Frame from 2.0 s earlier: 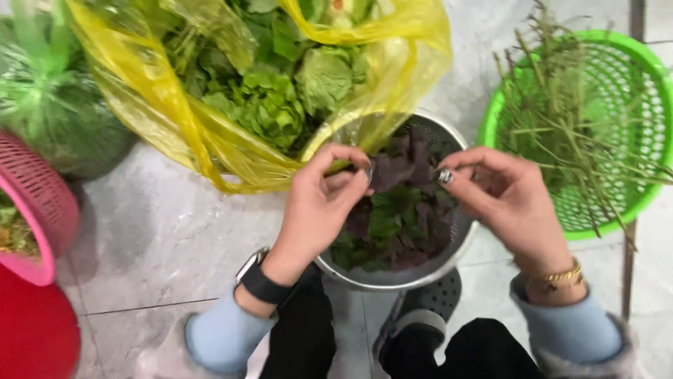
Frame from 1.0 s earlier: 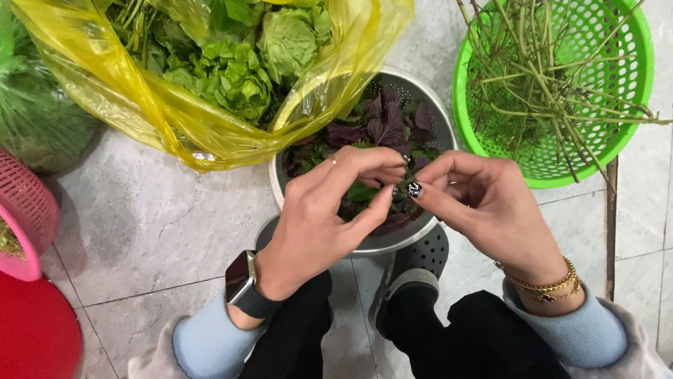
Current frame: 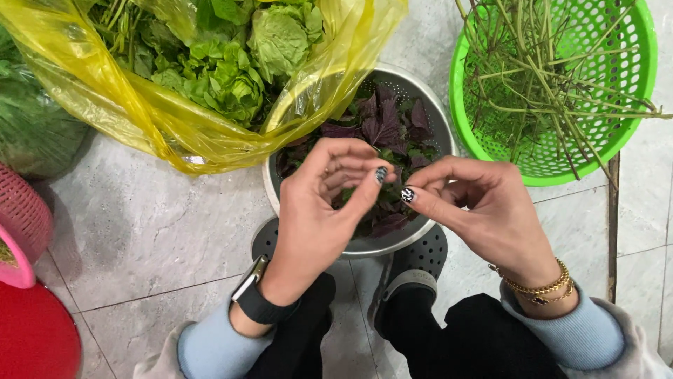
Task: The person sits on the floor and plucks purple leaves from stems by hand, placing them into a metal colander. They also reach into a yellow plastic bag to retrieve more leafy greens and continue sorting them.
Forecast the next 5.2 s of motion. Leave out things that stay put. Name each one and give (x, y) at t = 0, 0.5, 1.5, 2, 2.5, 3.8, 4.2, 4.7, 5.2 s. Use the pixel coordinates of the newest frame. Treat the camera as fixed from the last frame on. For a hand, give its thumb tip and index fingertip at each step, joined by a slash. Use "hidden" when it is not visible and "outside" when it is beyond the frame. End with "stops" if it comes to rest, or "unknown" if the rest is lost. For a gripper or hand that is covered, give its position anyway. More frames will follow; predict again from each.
yellow plastic bag of greens: (205, 72) (205, 72) (205, 72) (205, 72) (205, 72) (202, 47) (198, 47) (190, 54) (203, 56)
small dark green herb sprig: (396, 193) (396, 178) hidden hidden hidden hidden hidden hidden hidden
left hand: (381, 177)/(373, 156) (367, 169)/(353, 142) (310, 57)/(318, 30) (285, 53)/(289, 22) (285, 54)/(289, 23) (273, 155)/(280, 149) (276, 157)/(281, 156) (266, 163)/(263, 141) (272, 172)/(272, 152)
right hand: (405, 198)/(408, 193) (405, 187)/(398, 173) (575, 74)/(571, 32) (321, 29)/(318, 17) (320, 32)/(339, 26) (338, 185)/(355, 178) (270, 114)/(263, 92) (277, 101)/(273, 86) (280, 90)/(270, 81)

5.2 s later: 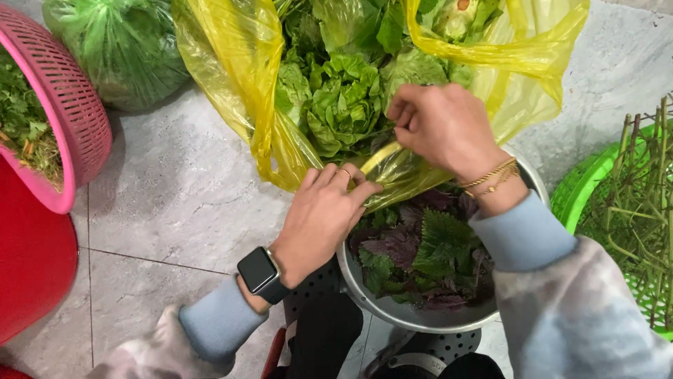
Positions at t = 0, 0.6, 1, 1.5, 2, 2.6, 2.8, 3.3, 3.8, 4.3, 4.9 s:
yellow plastic bag of greens: (366, 84) (362, 85) (366, 104) (366, 104) (366, 104) (366, 79) (365, 74) (363, 73) (361, 100) stops
purple perilla leaf with stalk: hidden (445, 193) (469, 253) (486, 263) (476, 271) hidden hidden hidden hidden hidden hidden
gray-purple perilla sprig: hidden hidden hidden hidden hidden hidden hidden hidden (413, 145) (468, 265) (509, 290)
left hand: (360, 211)/(372, 194) (366, 196)/(360, 187) (439, 256)/(438, 253) (477, 267)/(485, 259) (463, 274)/(477, 247) (354, 189)/(357, 176) (362, 195)/(361, 196) (357, 199)/(359, 196) (367, 170)/(370, 138) (452, 216)/(502, 223) (514, 283)/(515, 271)
right hand: (401, 133)/(395, 121) (456, 196)/(468, 175) (485, 262)/(502, 247) (495, 262)/(493, 244) (573, 270)/(577, 267) (397, 175)/(394, 149) (355, 162)/(387, 130) (369, 144)/(379, 133) (408, 169)/(415, 141) (493, 295)/(511, 254) (531, 292)/(557, 269)

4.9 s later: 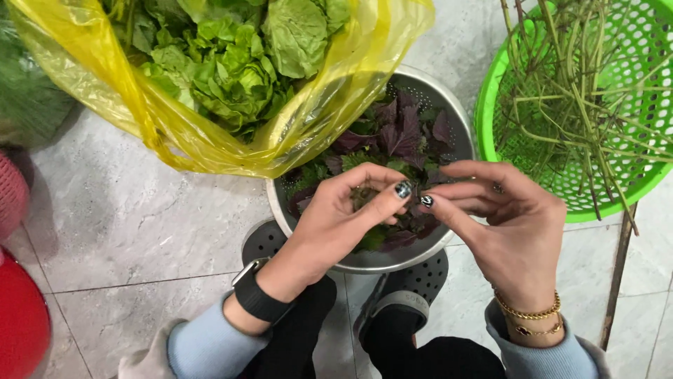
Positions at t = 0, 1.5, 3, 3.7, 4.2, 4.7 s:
gray-purple perilla sprig: (405, 205) (367, 211) (378, 219) (383, 205) (387, 197) (381, 194)
left hand: (402, 196)/(409, 185) (362, 179)/(391, 173) (391, 197)/(401, 196) (370, 180)/(402, 179) (399, 214)/(404, 197) (391, 208)/(393, 188)
right hand: (426, 201)/(445, 172) (660, 150)/(667, 136) (452, 198)/(453, 192) (400, 219)/(400, 202) (414, 218)/(415, 211) (415, 221)/(425, 195)

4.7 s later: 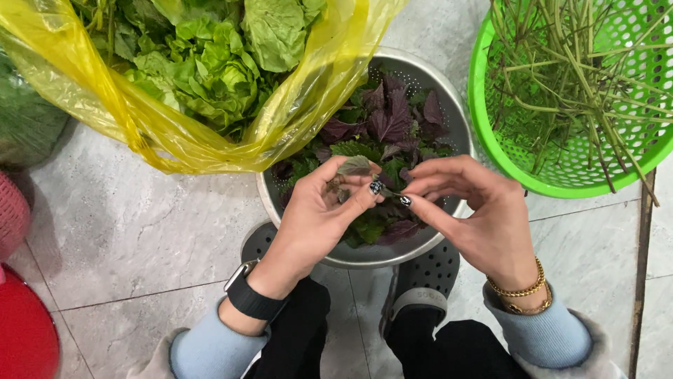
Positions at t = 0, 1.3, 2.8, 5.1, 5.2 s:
left hand: (377, 191)/(379, 171) (312, 155)/(312, 126) (214, 146)/(216, 142) (209, 92)/(214, 84) (221, 101)/(227, 80)
right hand: (403, 202)/(410, 173) (627, 102)/(663, 49) (236, 114)/(224, 109) unknown

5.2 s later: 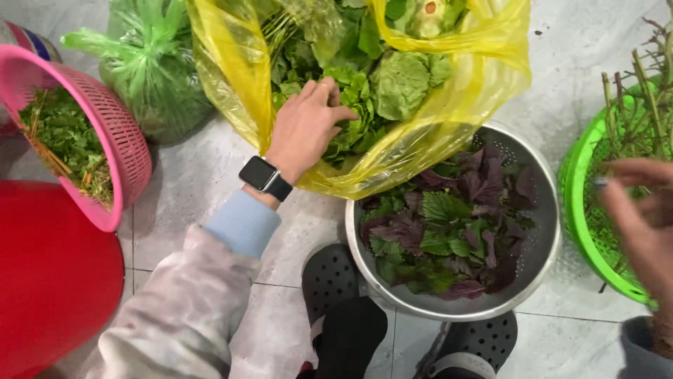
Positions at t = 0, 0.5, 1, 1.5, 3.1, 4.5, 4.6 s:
yellow plastic bag of greens: (357, 82) (357, 82) (357, 82) (357, 82) (355, 88) (354, 84) (345, 97)
small green leafy sprig: hidden (356, 133) (434, 194) (457, 199) hidden hidden hidden
small green leafy sprig: hidden hidden hidden hidden hidden (315, 157) (342, 149)
left hand: (341, 132)/(353, 118) (371, 140)/(379, 129) (427, 196)/(434, 190) (443, 203)/(443, 188) (340, 188)/(336, 189) (314, 197)/(321, 187) (309, 186)/(317, 168)
right hand: (608, 184)/(610, 166) (442, 193)/(432, 180) (447, 203)/(447, 195) (466, 202)/(467, 198) (567, 167)/(566, 134) (326, 160)/(327, 146) (356, 153)/(356, 140)

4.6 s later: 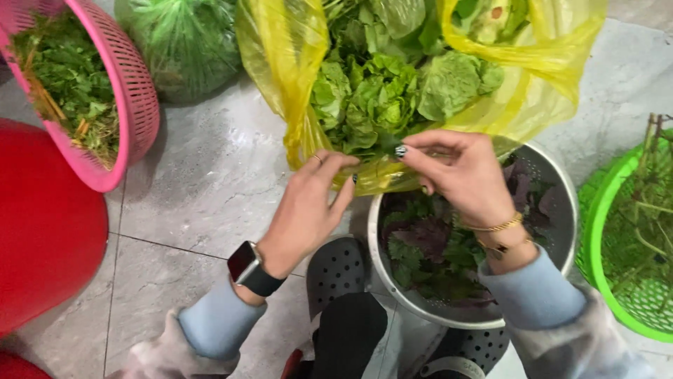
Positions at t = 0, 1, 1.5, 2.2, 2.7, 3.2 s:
yellow plastic bag of greens: (405, 82) (405, 82) (405, 82) (405, 82) (405, 82) (384, 72)
small green leafy sprig: (389, 147) (470, 198) (472, 226) (492, 224) (505, 239) hidden
left hand: (349, 181)/(359, 163) (454, 206)/(458, 200) (465, 226)/(473, 222) (474, 218)/(478, 209) (497, 229)/(506, 227) (336, 144)/(328, 141)
right hand: (405, 154)/(405, 141) (483, 207)/(480, 160) (479, 228)/(479, 221) (491, 260)/(504, 219) (510, 256)/(498, 250) (552, 251)/(538, 224)

